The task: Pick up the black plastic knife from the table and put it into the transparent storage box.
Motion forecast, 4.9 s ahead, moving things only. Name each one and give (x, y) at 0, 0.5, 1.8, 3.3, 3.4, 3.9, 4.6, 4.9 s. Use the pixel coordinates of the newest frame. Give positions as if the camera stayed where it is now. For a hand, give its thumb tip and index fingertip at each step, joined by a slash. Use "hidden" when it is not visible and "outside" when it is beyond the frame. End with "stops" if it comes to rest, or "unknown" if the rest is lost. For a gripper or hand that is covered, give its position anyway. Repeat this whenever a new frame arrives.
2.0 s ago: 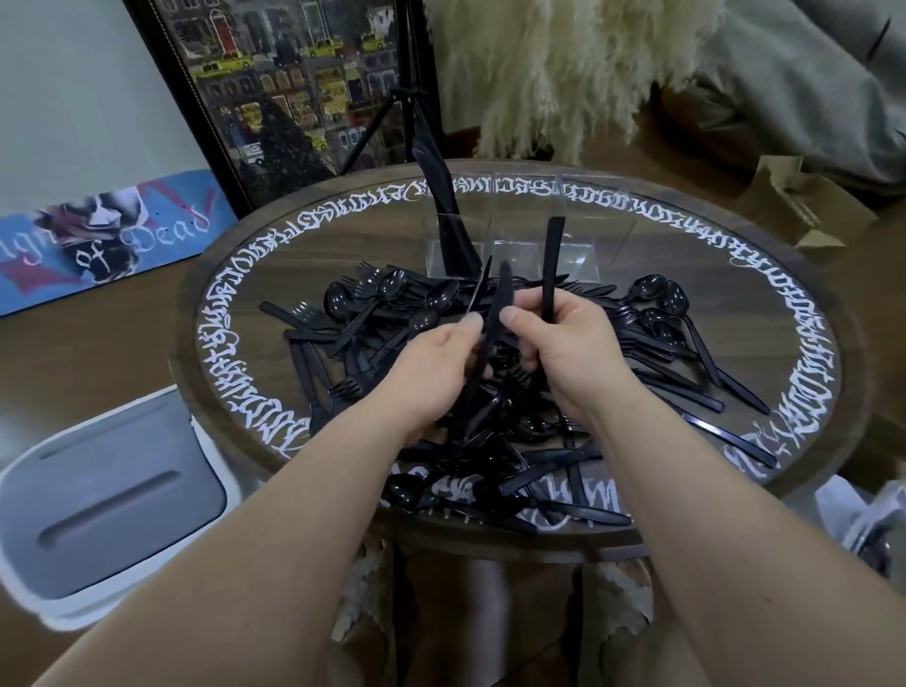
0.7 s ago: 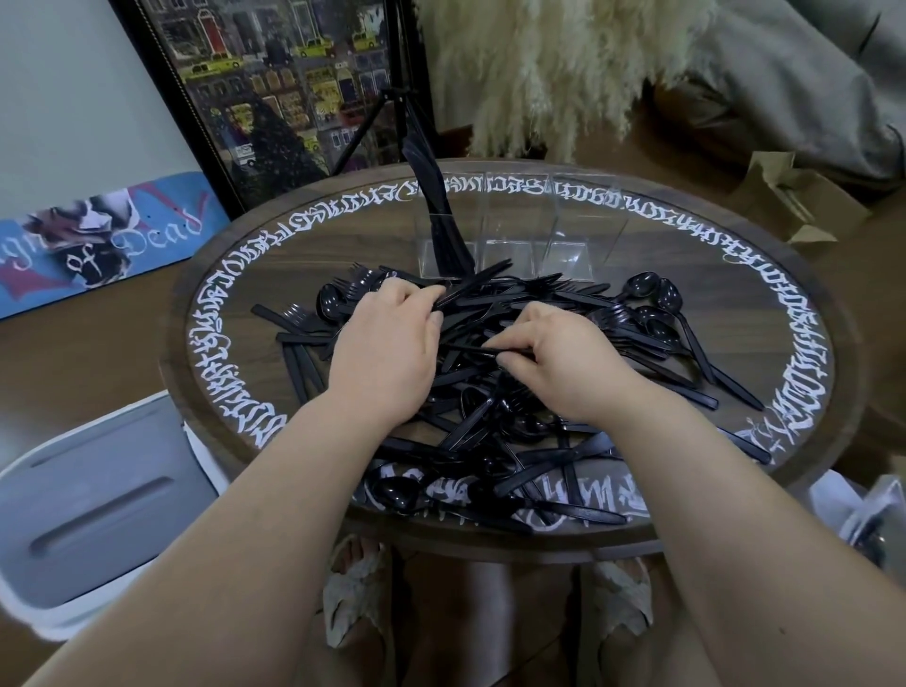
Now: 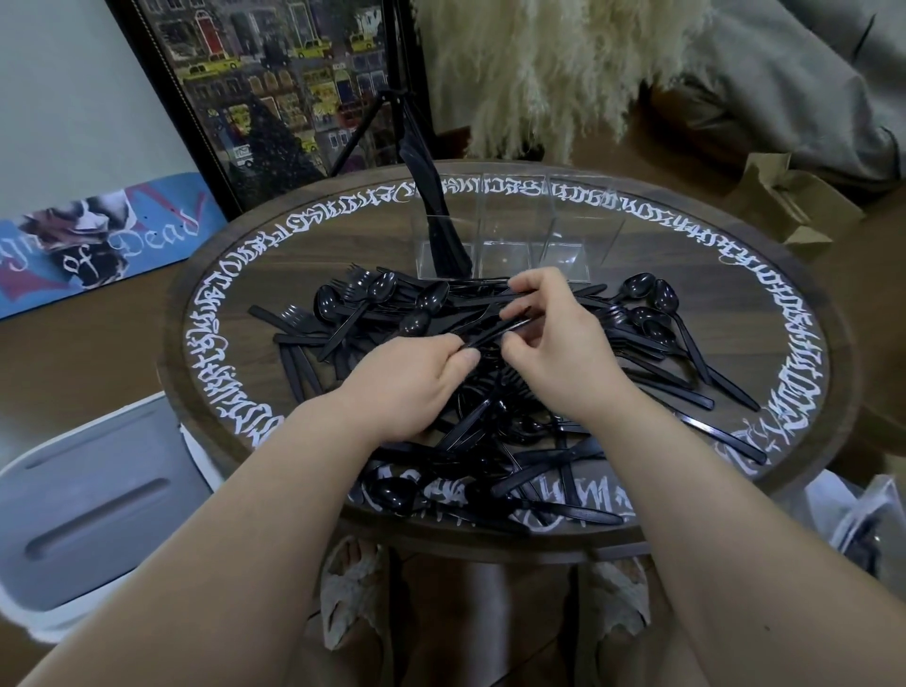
black plastic knives: (488, 334) (481, 320) (428, 195) (440, 219) stops
black plastic knife: (491, 333) (484, 320) (427, 194) hidden hidden hidden hidden hidden
black plastic knives: (545, 465) (545, 465) (545, 465) (545, 465) (545, 465) (588, 464) (588, 422) (586, 371)
black plastic knife: hidden hidden hidden hidden hidden (648, 452) (639, 430) (645, 391)
left hand: (475, 346)/(460, 372) (444, 329)/(448, 318) (395, 236)/(416, 200) (448, 310)/(442, 238) (470, 349)/(466, 277) (587, 469)/(577, 415) (568, 423)/(551, 415) (556, 383)/(540, 372)
right hand: (503, 332)/(505, 289) (534, 305)/(514, 287) (430, 169)/(423, 172) (480, 274)/(468, 216) (511, 310)/(503, 252) (655, 449)/(673, 437) (661, 441)/(663, 435) (675, 392)/(651, 375)

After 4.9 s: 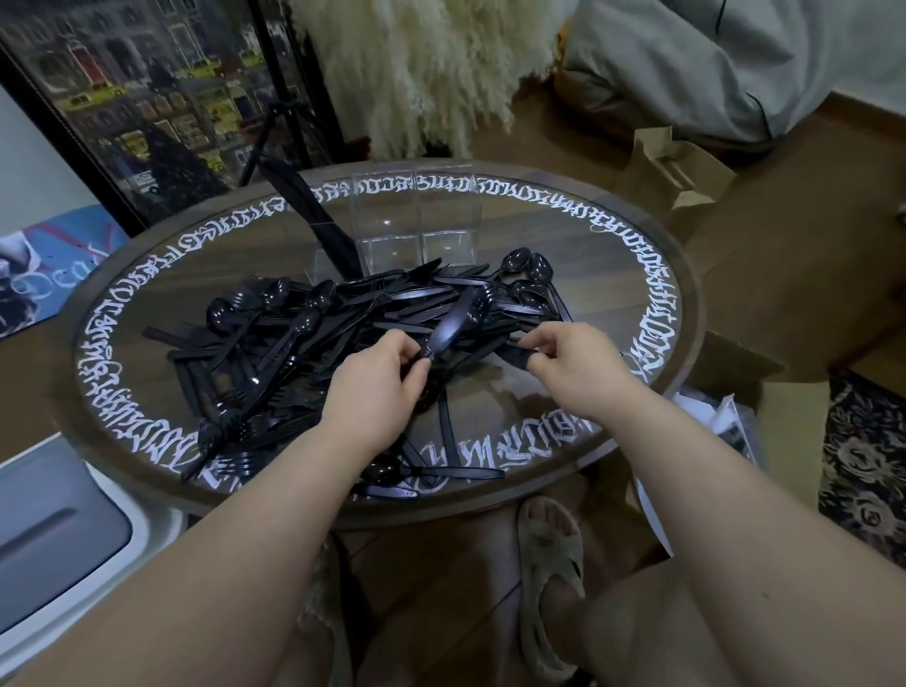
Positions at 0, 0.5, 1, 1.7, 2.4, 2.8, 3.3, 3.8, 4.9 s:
black plastic knives: (436, 340) (404, 322) (372, 322) (378, 311) (396, 328) (400, 323) (394, 260) (286, 123) (303, 218)
black plastic knife: (510, 353) (515, 287) (458, 321) (390, 304) (396, 327) (399, 323) (394, 260) (290, 124) hidden
left hand: (427, 356)/(416, 350) (389, 342)/(396, 332) (356, 340)/(367, 316) (366, 333)/(380, 317) (386, 345)/(401, 319) (384, 341)/(400, 294) (322, 292)/(314, 236) (273, 251)/(283, 206) (402, 347)/(403, 296)
right hand: (532, 350)/(515, 338) (549, 282)/(533, 285) (460, 355)/(446, 342) (393, 312)/(393, 320) (425, 299)/(407, 299) (427, 292)/(414, 288) (412, 249)/(403, 235) (302, 96)/(273, 90) (527, 299)/(517, 286)

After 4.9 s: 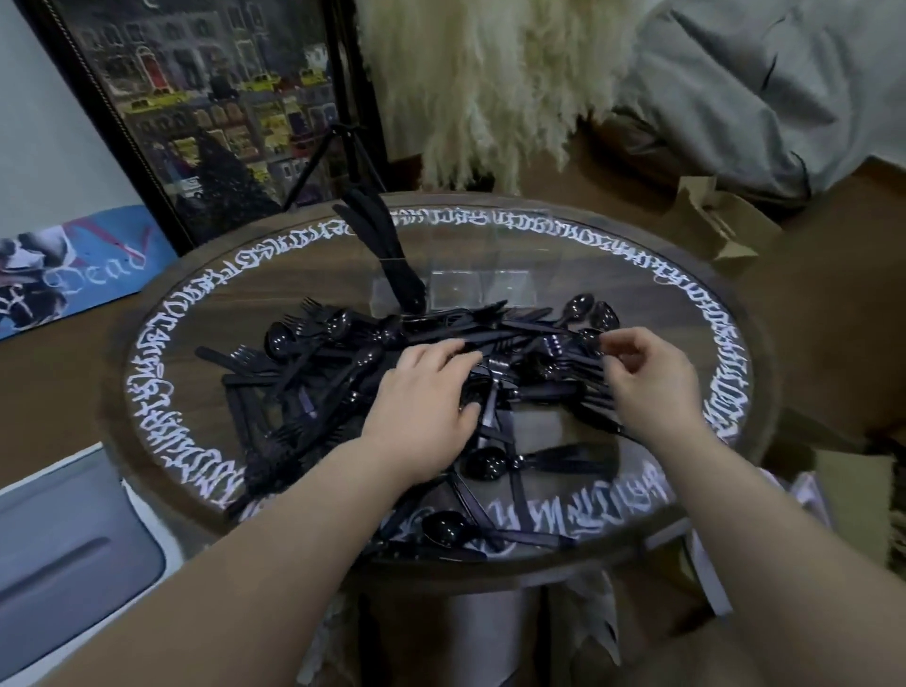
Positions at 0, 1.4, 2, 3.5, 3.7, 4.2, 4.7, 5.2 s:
black plastic knives: hidden (610, 406) (631, 383) (629, 361) (621, 360) (607, 355) (574, 356) (569, 405)
left hand: (477, 396)/(479, 342) (562, 417)/(560, 377) (561, 415)/(562, 395) (511, 375)/(502, 355) (523, 376)/(519, 356) (491, 368)/(508, 349) (469, 389)/(468, 368) (461, 380)/(460, 372)
right hand: (608, 356)/(597, 341) (644, 425)/(629, 411) (640, 414)/(638, 411) (621, 365)/(622, 381) (607, 384)/(614, 381) (594, 385)/(601, 368) (557, 382)/(557, 349) (561, 444)/(585, 437)

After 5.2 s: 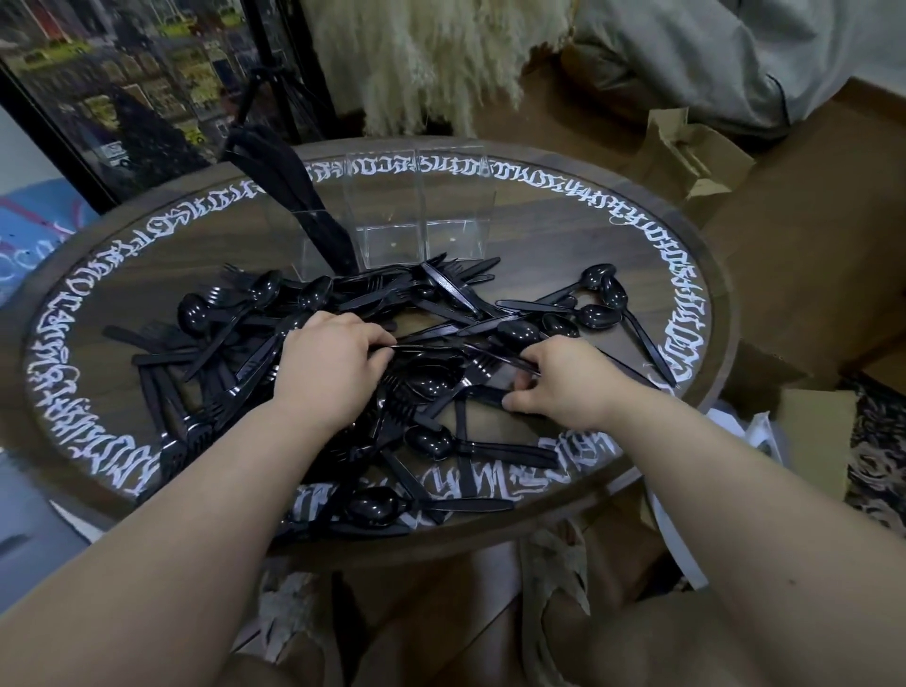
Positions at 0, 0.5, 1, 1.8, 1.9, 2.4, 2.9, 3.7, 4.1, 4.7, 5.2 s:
black plastic knives: (510, 360) (543, 306) (464, 300) (499, 278) (497, 278) (487, 271) (440, 272) (416, 275) (370, 337) (378, 337) (368, 334)
black plastic knife: hidden hidden hidden hidden hidden (382, 315) (366, 324) (332, 346) (349, 336) (363, 341) (362, 335)
left hand: (392, 342)/(394, 334) (370, 343)/(378, 334) (336, 341)/(341, 304) (372, 333)/(384, 328) (360, 330)/(383, 335) (362, 328)/(365, 316) (344, 334)/(347, 312) (285, 335)/(302, 323) (279, 329)/(289, 314) (317, 335)/(330, 324) (328, 333)/(335, 321)
right hand: (503, 402)/(526, 393) (534, 340)/(535, 327) (464, 321)/(459, 309) (504, 308)/(498, 286) (503, 308)/(497, 285) (477, 273)/(484, 304) (409, 302)/(410, 309) (402, 288)/(410, 318) (376, 351)/(359, 326) (378, 341)/(409, 357) (376, 344)/(361, 307)

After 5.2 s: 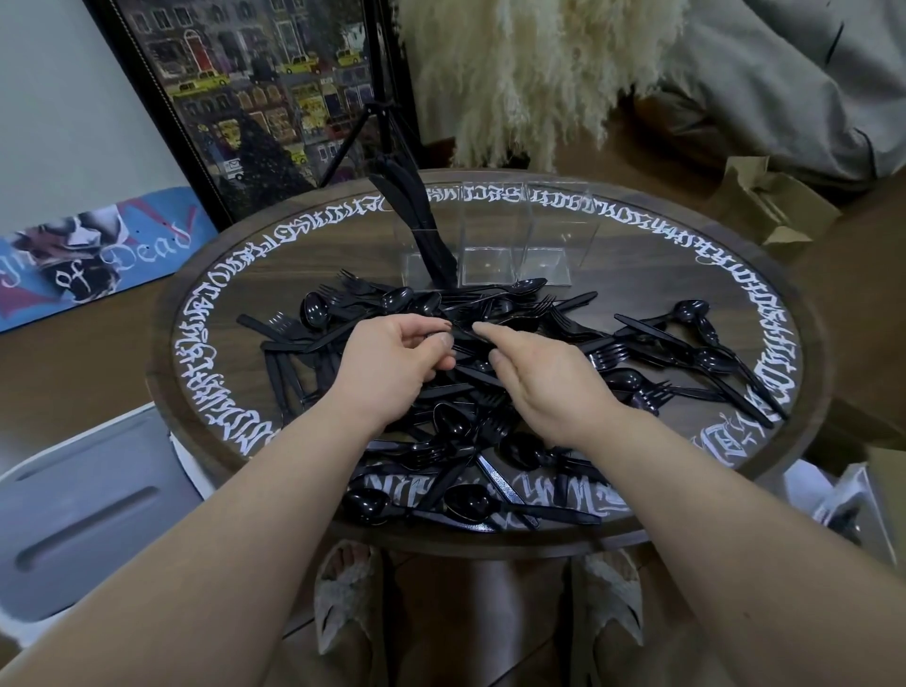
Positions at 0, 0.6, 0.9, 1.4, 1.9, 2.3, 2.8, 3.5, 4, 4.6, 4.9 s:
black plastic knives: (474, 343) (467, 333) (423, 191) (409, 204) (419, 225) stops
black plastic knife: (474, 343) (466, 332) (419, 186) (406, 198) hidden hidden hidden hidden hidden hidden hidden
left hand: (446, 338)/(454, 328) (429, 323)/(444, 302) (368, 166)/(373, 151) (362, 163)/(368, 161) (379, 215)/(388, 202) (418, 351)/(410, 304) (416, 514)/(411, 419) (432, 484)/(433, 407) (414, 443)/(402, 376) (387, 441)/(389, 391) (306, 381)/(309, 370)
right hand: (487, 352)/(472, 318) (478, 335)/(454, 321) (447, 210)/(432, 189) (458, 219)/(441, 207) (466, 234)/(437, 211) (509, 317)/(489, 283) (495, 485)/(500, 441) (526, 395)/(508, 362) (474, 362)/(456, 333) (360, 336)/(350, 329) (320, 326)/(319, 323)

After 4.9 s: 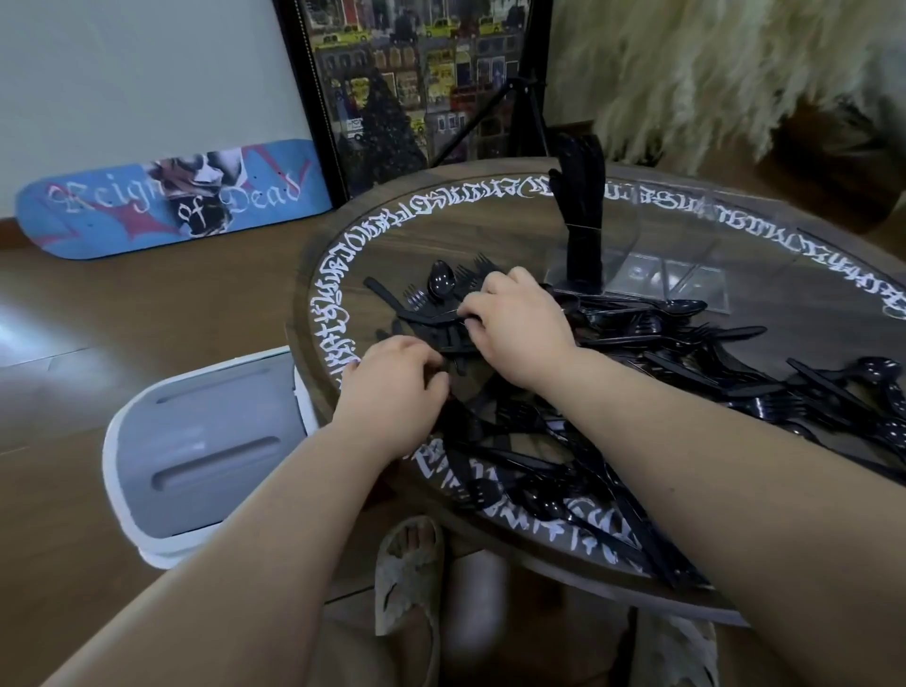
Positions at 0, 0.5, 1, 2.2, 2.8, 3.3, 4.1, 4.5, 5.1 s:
black plastic knife: hidden (412, 362) (402, 367) (443, 341) (415, 311) (411, 311) (421, 313) (422, 302) (451, 313)
black plastic knife: hidden hidden hidden hidden hidden (475, 336) (481, 328) (474, 303) (466, 318)
left hand: (444, 367)/(442, 354) (362, 345)/(387, 330) (366, 350)/(372, 318) (415, 332)/(427, 330) (378, 332)/(396, 312) (373, 339)/(397, 320) (380, 341)/(404, 319) (385, 326)/(404, 303) (417, 336)/(434, 319)
right hand: (465, 312)/(458, 307) (413, 326)/(435, 308) (429, 319)/(453, 314) (515, 328)/(515, 329) (502, 353)/(493, 334) (509, 331)/(503, 316) (496, 345)/(508, 334) (509, 298)/(503, 299) (501, 290)/(502, 291)

